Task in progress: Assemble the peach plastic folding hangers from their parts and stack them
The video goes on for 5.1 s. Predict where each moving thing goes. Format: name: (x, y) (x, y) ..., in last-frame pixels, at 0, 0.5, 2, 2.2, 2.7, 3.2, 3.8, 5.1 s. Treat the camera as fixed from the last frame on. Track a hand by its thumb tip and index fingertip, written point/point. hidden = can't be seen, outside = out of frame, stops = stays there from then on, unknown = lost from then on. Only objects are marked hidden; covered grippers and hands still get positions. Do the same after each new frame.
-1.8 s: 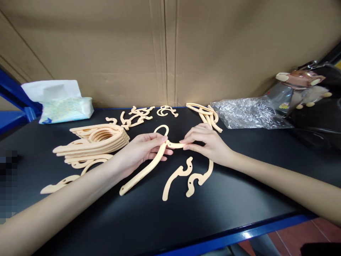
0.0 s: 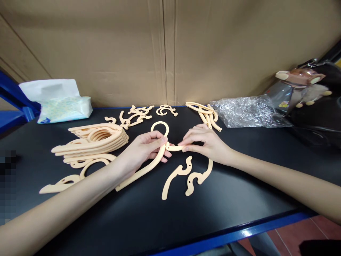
peach hanger body with hook: (156, 161) (155, 158) (157, 160) (156, 159) (170, 136) (173, 142) (176, 136) (179, 136)
peach hanger arm: (180, 148) (180, 144) (180, 148) (179, 146) (195, 133) (211, 140) (225, 140) (227, 140)
small curved peach hanger clip: (175, 173) (175, 173) (175, 173) (175, 173) (175, 173) (175, 173) (175, 173) (152, 132)
left hand: (169, 140)/(167, 145) (169, 139)/(166, 143) (172, 141)/(166, 148) (171, 138)/(166, 145) (169, 139)/(169, 138) (171, 145)/(175, 144) (180, 158)/(180, 149) (153, 137)/(150, 140)
right hand: (182, 150)/(179, 148) (183, 146)/(180, 146) (182, 149)/(179, 147) (182, 147)/(179, 145) (191, 133)/(189, 132) (185, 142)/(176, 135) (184, 140)/(178, 137) (187, 139)/(182, 138)

